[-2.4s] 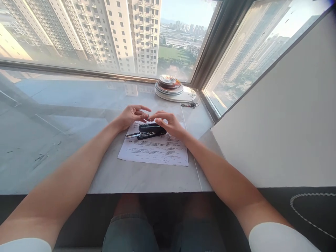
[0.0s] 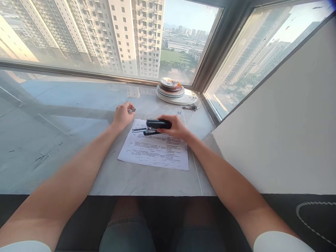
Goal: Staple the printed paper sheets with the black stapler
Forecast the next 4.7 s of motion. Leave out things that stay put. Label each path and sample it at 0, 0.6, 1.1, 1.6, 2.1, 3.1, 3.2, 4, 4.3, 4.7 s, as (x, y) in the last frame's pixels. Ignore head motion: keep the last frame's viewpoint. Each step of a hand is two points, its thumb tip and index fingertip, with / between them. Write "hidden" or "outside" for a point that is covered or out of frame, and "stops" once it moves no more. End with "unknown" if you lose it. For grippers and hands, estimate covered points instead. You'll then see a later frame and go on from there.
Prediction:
black stapler: (158, 126) (164, 122) stops
small strip of staples: (133, 110) (143, 112) (148, 116) (149, 119) (151, 121) hidden hidden hidden hidden hidden
left hand: (135, 114)/(134, 110) (145, 115)/(141, 111) (150, 120)/(146, 116) (150, 120)/(149, 117) (151, 122)/(151, 121) (153, 125)/(153, 122) (153, 126)/(154, 122) (152, 126)/(153, 123) stops
right hand: (157, 131)/(156, 125) (162, 127)/(162, 120) stops

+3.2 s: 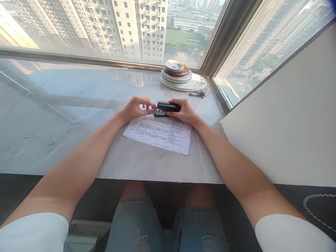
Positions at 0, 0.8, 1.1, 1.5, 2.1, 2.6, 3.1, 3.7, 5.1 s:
black stapler: (167, 109) (168, 109) (168, 108) (169, 108) (173, 107) (159, 116) (180, 119) (145, 121) (127, 130)
printed paper sheets: (159, 130) (159, 130) (159, 130) (159, 130) (159, 130) (159, 130) (176, 130) (144, 129) (132, 138)
left hand: (157, 113)/(157, 110) (156, 114)/(156, 111) (155, 114)/(155, 112) (156, 114)/(155, 112) (157, 112)/(158, 102) (144, 96)/(145, 93) (129, 81)/(131, 88) (110, 76)/(107, 93) (103, 75)/(98, 91)
right hand: (165, 115)/(166, 107) (165, 115)/(165, 107) (165, 115)/(165, 107) (166, 114)/(166, 106) (174, 109)/(171, 104) (158, 121)/(159, 114) (180, 100)/(182, 98) (143, 103)/(148, 95) (130, 110)/(129, 103)

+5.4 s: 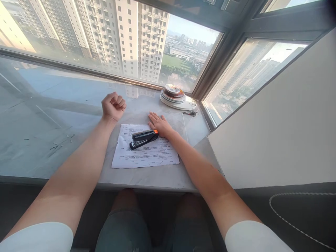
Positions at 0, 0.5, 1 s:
black stapler: (144, 138) (141, 144) (148, 148)
printed paper sheets: (145, 146) (141, 153) (147, 157)
right hand: (149, 123)/(147, 115) (144, 125)/(143, 115) (155, 129)/(157, 117)

